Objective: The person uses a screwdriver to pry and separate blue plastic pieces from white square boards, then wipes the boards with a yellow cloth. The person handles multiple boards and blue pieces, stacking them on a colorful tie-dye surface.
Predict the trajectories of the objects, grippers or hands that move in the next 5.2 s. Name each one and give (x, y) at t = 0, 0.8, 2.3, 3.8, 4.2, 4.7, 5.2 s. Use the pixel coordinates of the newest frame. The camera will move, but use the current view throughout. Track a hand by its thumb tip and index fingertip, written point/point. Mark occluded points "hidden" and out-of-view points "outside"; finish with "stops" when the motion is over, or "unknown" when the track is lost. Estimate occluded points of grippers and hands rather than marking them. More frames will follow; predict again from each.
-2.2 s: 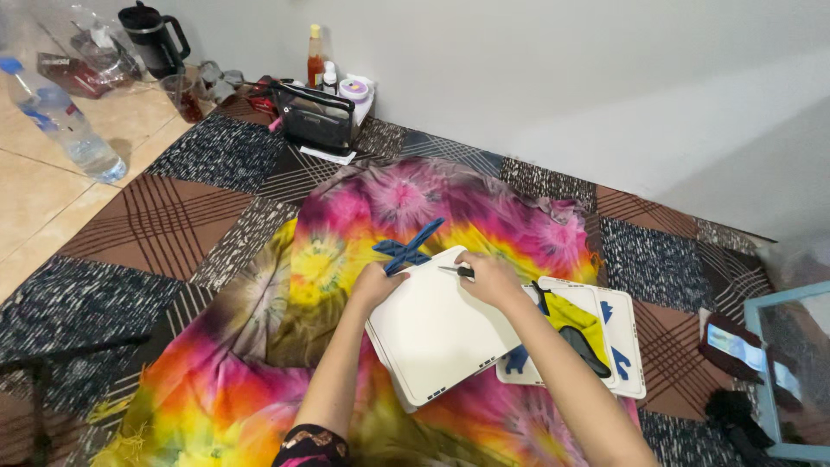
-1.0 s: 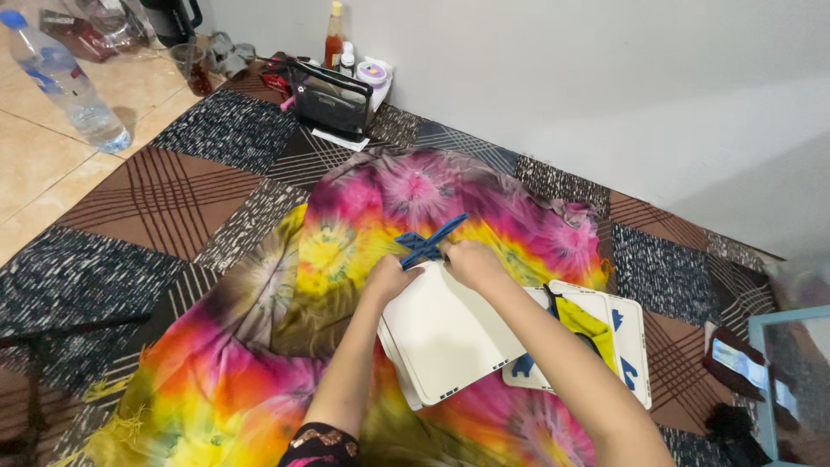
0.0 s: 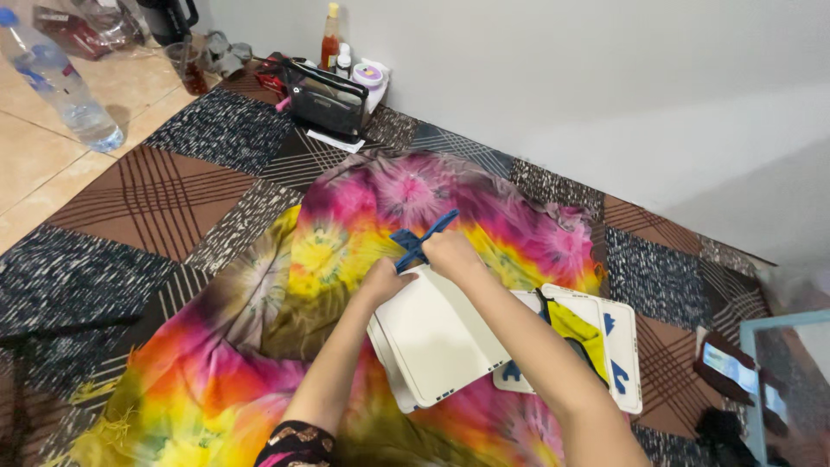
white square board: (438, 332) (456, 278) (455, 336) (446, 346) stops
blue X-shaped plastic piece: (418, 245) (420, 255) (447, 249) (459, 254) stops
black-handled screwdriver: hidden (531, 301) (446, 283) (443, 277) (431, 270) (420, 268) (419, 269)
left hand: (416, 278)/(403, 276) (423, 287)/(403, 276) (407, 278)/(390, 273) (419, 275)/(411, 260) (420, 275)/(397, 263) (419, 277)/(396, 271) (418, 280)/(395, 274)
right hand: (438, 255)/(436, 253) (526, 298)/(527, 303) (457, 292)/(449, 283) (447, 285)/(445, 270) (438, 276)/(434, 266) (431, 271)/(428, 265) (428, 268)/(425, 263)

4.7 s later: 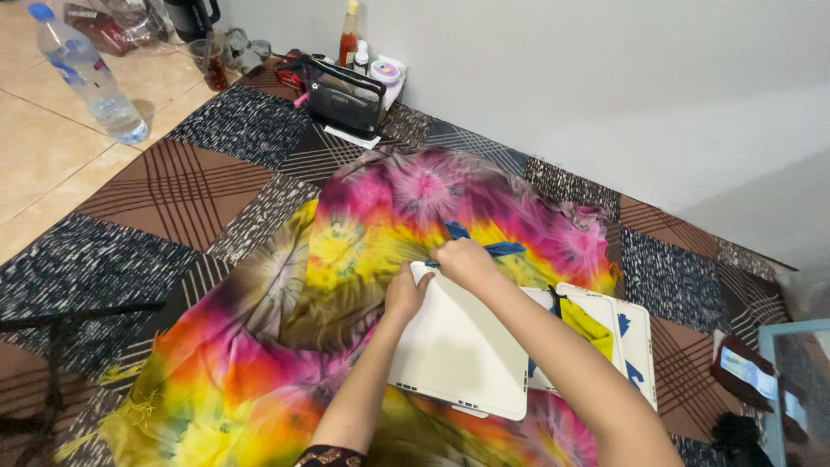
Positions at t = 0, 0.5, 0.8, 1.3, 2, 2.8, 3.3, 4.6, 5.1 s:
black-handled screwdriver: (433, 265) (432, 265) (434, 265) (438, 266) (436, 265) hidden hidden (452, 272) (445, 267)
left hand: (432, 274)/(409, 268) (430, 276)/(407, 270) (431, 275)/(408, 270) (430, 273)/(411, 266) (416, 267)/(412, 272) stops
right hand: (444, 267)/(442, 262) (441, 264)/(439, 259) (437, 266)/(439, 263) (451, 275)/(446, 267) (447, 269)/(445, 266) (439, 264)/(439, 263) (438, 264)/(440, 266) (455, 278)/(460, 268) (456, 274)/(454, 267)

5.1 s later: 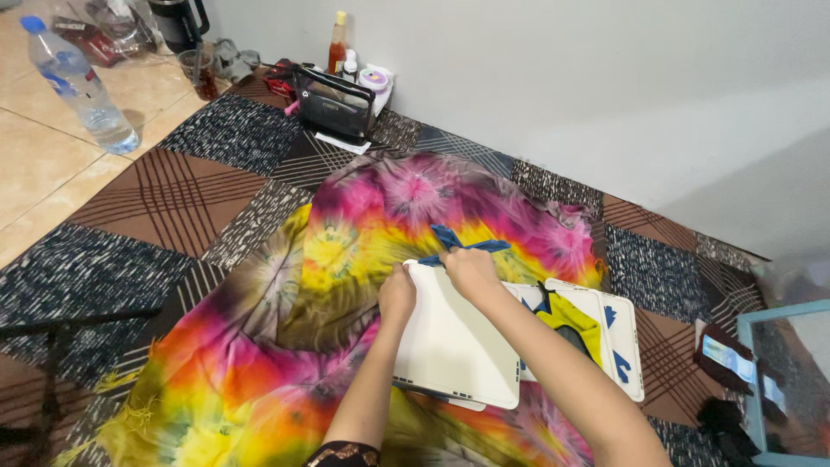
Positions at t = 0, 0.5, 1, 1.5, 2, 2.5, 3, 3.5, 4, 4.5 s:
black-handled screwdriver: (440, 263) hidden hidden hidden (431, 262) hidden hidden hidden (514, 297) (497, 287)
left hand: (406, 266)/(402, 274) (405, 266)/(402, 273) (406, 267)/(402, 273) (406, 266)/(401, 272) (406, 264)/(402, 270) (405, 263)/(402, 268) (405, 264)/(402, 270) (405, 259)/(399, 264) (459, 260)/(443, 239) (455, 260)/(451, 263)
right hand: (450, 270)/(448, 263) (441, 266)/(442, 268) (440, 266)/(442, 268) (442, 266)/(442, 266) (439, 272)/(437, 261) (435, 266)/(432, 260) (431, 254)/(431, 253) (452, 285)/(455, 272) (513, 305)/(515, 289) (498, 292)/(503, 287)

